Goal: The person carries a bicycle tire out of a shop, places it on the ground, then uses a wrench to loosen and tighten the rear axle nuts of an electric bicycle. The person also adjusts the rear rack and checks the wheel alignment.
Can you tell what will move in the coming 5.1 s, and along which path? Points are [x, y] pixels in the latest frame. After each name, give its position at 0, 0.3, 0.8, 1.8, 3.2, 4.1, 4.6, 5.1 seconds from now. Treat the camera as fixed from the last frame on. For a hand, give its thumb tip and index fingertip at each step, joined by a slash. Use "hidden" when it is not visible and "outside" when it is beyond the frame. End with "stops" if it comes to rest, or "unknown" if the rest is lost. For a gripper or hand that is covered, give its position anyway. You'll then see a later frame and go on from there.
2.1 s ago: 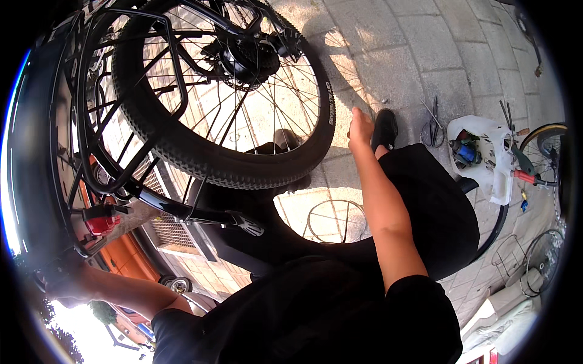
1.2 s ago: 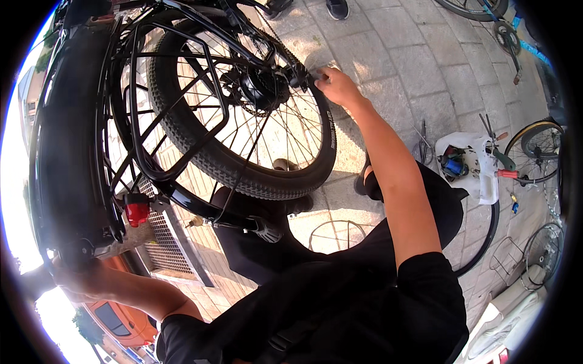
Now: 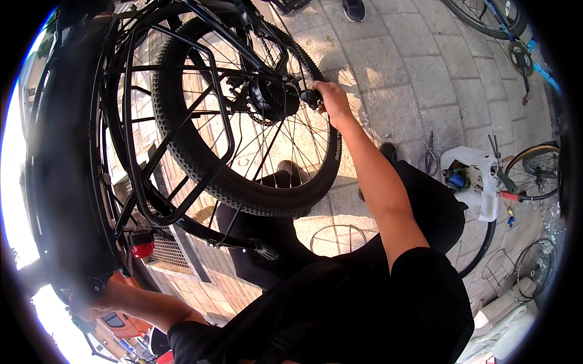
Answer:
black electric bicycle: [187, 114] [171, 121] [163, 143] [175, 192] [171, 136] [174, 147] [188, 137] [209, 133]
left hand: [69, 272]/[73, 281] [71, 283]/[77, 279] [62, 297]/[68, 283] [59, 310]/[61, 300] [39, 275]/[45, 256] unknown
right hand: [316, 83]/[316, 91] [316, 88]/[315, 96] [333, 90]/[339, 98] [360, 96]/[364, 101] [321, 208]/[321, 182] [294, 219]/[300, 193] [293, 220]/[304, 189] [297, 208]/[307, 183]

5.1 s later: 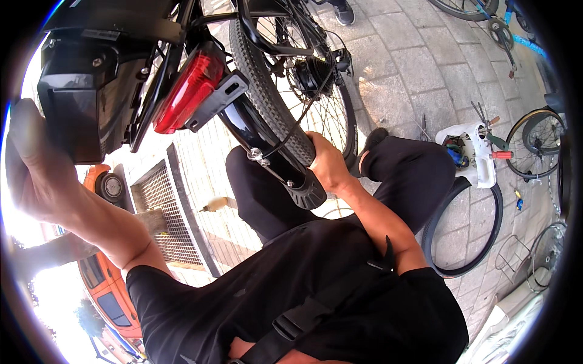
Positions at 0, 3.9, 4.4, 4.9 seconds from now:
black electric bicycle: [232, 64] hidden [365, 58] [324, 26]
black metal scissors: [424, 128] [415, 148] [428, 165] [457, 212]
right hand: [296, 161]/[304, 139] [409, 160]/[419, 160] [399, 191]/[395, 192] [440, 223]/[443, 213]

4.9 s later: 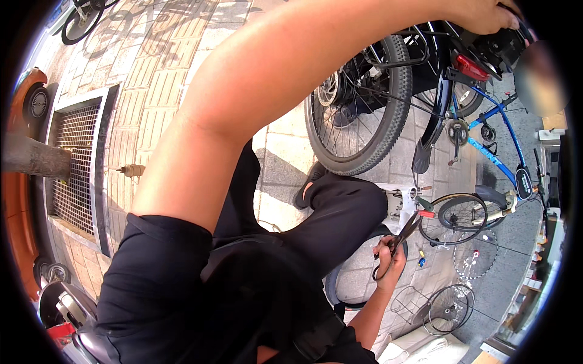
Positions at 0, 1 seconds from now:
black electric bicycle: [405, 77] [375, 46]
black metal scissors: [397, 242] [326, 90]
left hand: [519, 47]/[517, 37] [299, 12]/[306, 18]
right hand: [383, 247]/[381, 243] [328, 81]/[317, 96]

